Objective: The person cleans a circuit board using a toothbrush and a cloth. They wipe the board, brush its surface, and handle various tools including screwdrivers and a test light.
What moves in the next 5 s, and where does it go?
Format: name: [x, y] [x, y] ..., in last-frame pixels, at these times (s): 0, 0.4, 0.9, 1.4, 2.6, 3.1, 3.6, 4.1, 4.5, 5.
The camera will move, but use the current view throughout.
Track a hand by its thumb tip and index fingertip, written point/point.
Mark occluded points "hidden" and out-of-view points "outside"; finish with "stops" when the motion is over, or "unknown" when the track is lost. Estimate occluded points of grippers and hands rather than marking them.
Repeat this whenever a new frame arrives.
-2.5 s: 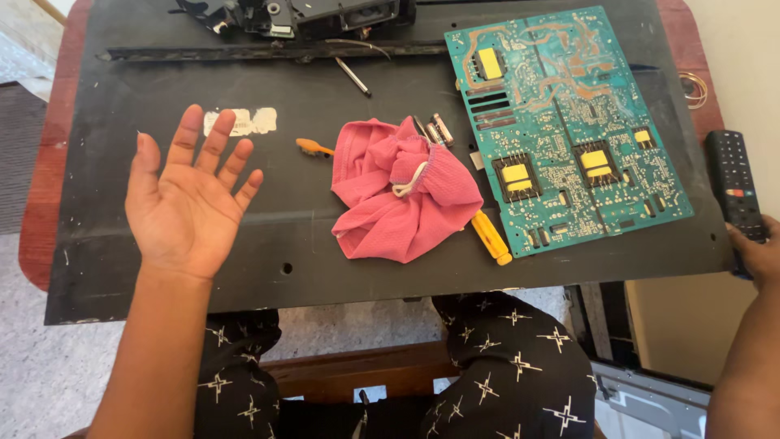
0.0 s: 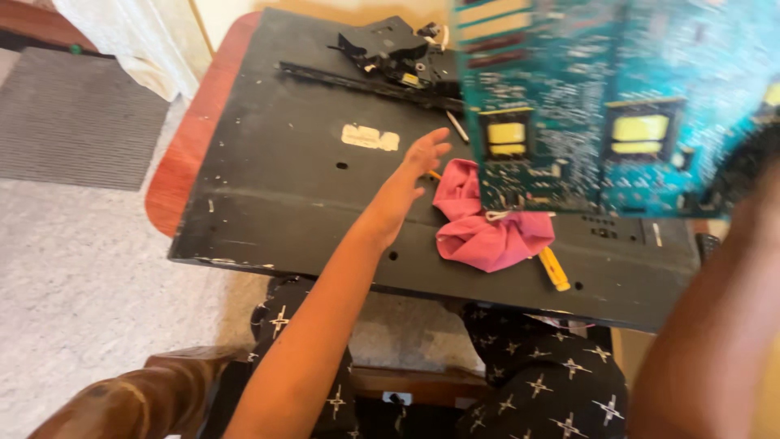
green and yellow circuit board: [622, 79] [390, 97] [325, 181] [298, 184] [298, 187] [328, 189] [363, 186] [386, 176] [400, 181] [400, 195]
pink cloth: [490, 226] [490, 226] [490, 226] [466, 208] [627, 238] stops
orange toothbrush: [434, 176] [434, 176] hidden hidden [459, 208] [485, 190] [529, 190] [545, 187] [546, 173] [520, 177]
left hand: [423, 150]/[442, 140] [316, 133]/[399, 130] [218, 147]/[311, 103] [217, 141]/[308, 103] [235, 152]/[313, 121] [256, 155]/[328, 130] [278, 163]/[342, 142] [245, 128]/[312, 103] [280, 112]/[320, 117] [323, 157]/[316, 148]
right hand: outside/[764, 93] [551, 146]/[551, 155] [490, 222]/[530, 187] [461, 226]/[472, 190] [456, 215]/[460, 192] [498, 207]/[482, 205] [491, 208]/[508, 214] [510, 200]/[524, 206] [501, 202]/[524, 204] [490, 211]/[512, 210]

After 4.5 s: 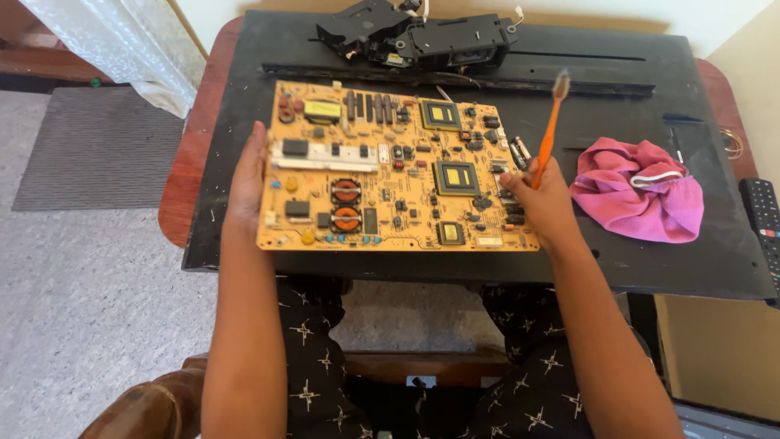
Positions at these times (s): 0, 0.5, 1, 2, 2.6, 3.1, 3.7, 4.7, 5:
green and yellow circuit board: [396, 171] [400, 188] [400, 187] [405, 186] [395, 183] stops
orange toothbrush: [548, 137] [522, 145] [504, 150] [503, 154] [506, 151] [522, 142] [437, 218] [453, 233] [404, 238]
left hand: [261, 124]/[303, 121] [315, 160]/[308, 152] [325, 166]/[305, 155] [329, 180]/[301, 157] [328, 181]/[300, 153] [332, 173]/[300, 145] [344, 122]/[356, 114] [268, 126]/[285, 166] [279, 125]/[287, 170]
right hand: [503, 175]/[528, 173] [494, 185]/[518, 181] [494, 193]/[514, 184] [490, 192]/[514, 189] [507, 188]/[519, 184] [513, 171]/[526, 182] [464, 233]/[436, 214] [483, 235]/[455, 225] [442, 244]/[419, 233]

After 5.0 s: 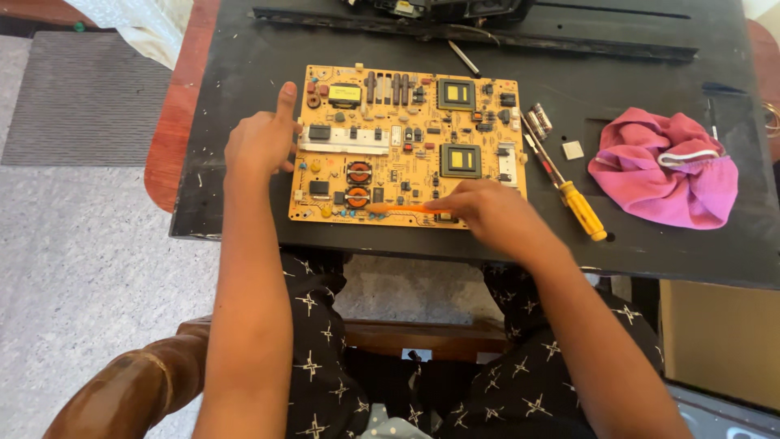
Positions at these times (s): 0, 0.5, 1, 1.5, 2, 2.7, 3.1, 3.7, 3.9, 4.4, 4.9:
orange toothbrush: [420, 209] [459, 201] [495, 209] [495, 195] [516, 189] [502, 191] [518, 208] [534, 214] [528, 214] [539, 199] [557, 193]
left hand: [289, 82]/[298, 133] [288, 82]/[295, 121] stops
right hand: [461, 216]/[437, 204] [499, 206]/[470, 190] [539, 216]/[509, 203] [530, 204]/[506, 189] [552, 199]/[523, 183] [542, 202]/[519, 189] [551, 218]/[532, 204] [565, 218]/[549, 209] [565, 219]/[547, 209] [569, 210]/[553, 198] [586, 204]/[564, 188]

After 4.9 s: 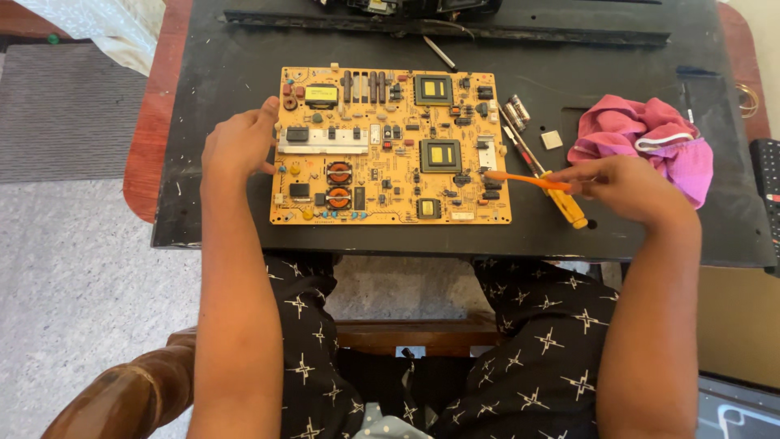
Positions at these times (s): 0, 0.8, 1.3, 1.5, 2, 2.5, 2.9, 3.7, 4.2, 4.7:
orange toothbrush: [540, 183] [534, 169] [553, 162] [535, 76] [354, 93] [328, 85] [352, 87] [430, 110] stops
yellow-handled screwdriver: [545, 174] [545, 174] [545, 174] [545, 174] [545, 174] [564, 159] [688, 101] [563, 104] [558, 106] [556, 106]
left hand: [274, 97]/[270, 121] [276, 100]/[271, 124] [275, 96]/[270, 116] [349, 98]/[354, 94] [375, 89]/[390, 101] [347, 78]/[364, 86] [372, 87]/[385, 96] [443, 124]/[456, 127] stops
right hand: [568, 192]/[546, 177] [573, 177]/[546, 164] [578, 176]/[560, 151] [528, 135]/[538, 123] [555, 178]/[572, 164] [575, 180]/[582, 161] [744, 71]/[768, 57] [583, 74]/[602, 49] [573, 78]/[604, 56] [548, 82]/[605, 64]

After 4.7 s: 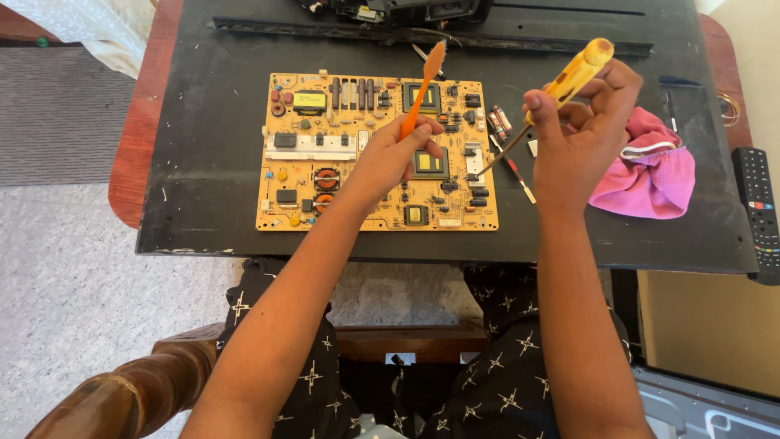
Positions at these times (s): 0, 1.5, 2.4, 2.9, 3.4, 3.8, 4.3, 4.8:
orange toothbrush: [413, 113] [409, 112] [407, 114] [399, 108] [397, 99] stops
yellow-handled screwdriver: [536, 116] [538, 115] [527, 116] [596, 88] [628, 104] [602, 124] [571, 126] [555, 151]
left hand: [427, 127]/[439, 133] [421, 124]/[434, 132] [419, 126]/[432, 134] [413, 120]/[427, 124] [410, 112]/[424, 119] stops
right hand: [530, 91]/[585, 75] [532, 89]/[565, 70] [529, 101]/[549, 69] [610, 84]/[645, 63] [622, 131]/[651, 116] [582, 164]/[605, 140] [554, 179]/[572, 149] [545, 210]/[541, 170]

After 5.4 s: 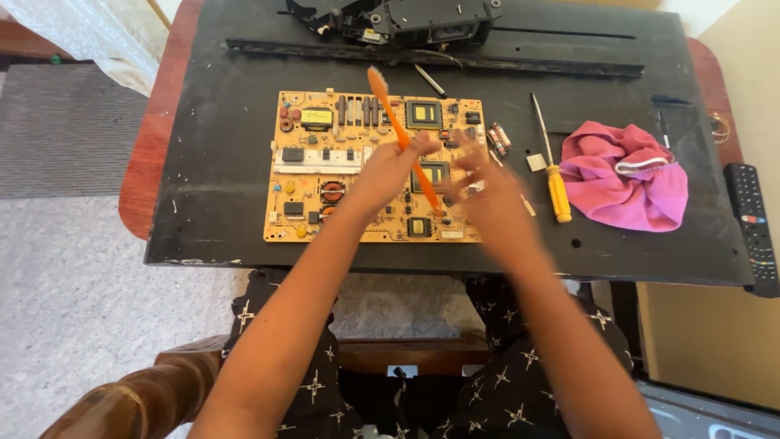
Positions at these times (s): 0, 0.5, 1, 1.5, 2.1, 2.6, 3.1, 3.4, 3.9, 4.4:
orange toothbrush: [406, 143] [506, 167] [428, 169] [403, 179] [436, 163] [440, 161] [485, 166] [504, 186] [473, 179] [470, 187]
left hand: [423, 135]/[435, 151] [338, 119]/[359, 122] [271, 120]/[272, 134] [275, 117]/[274, 134] stops
right hand: [445, 192]/[465, 140] [520, 180]/[510, 154] [446, 195]/[435, 169] [424, 203]/[407, 179] [466, 178]/[447, 162] [475, 181]/[454, 162] [505, 181]/[491, 157] [529, 196]/[515, 177] [497, 184]/[489, 170] [498, 191]/[490, 180]

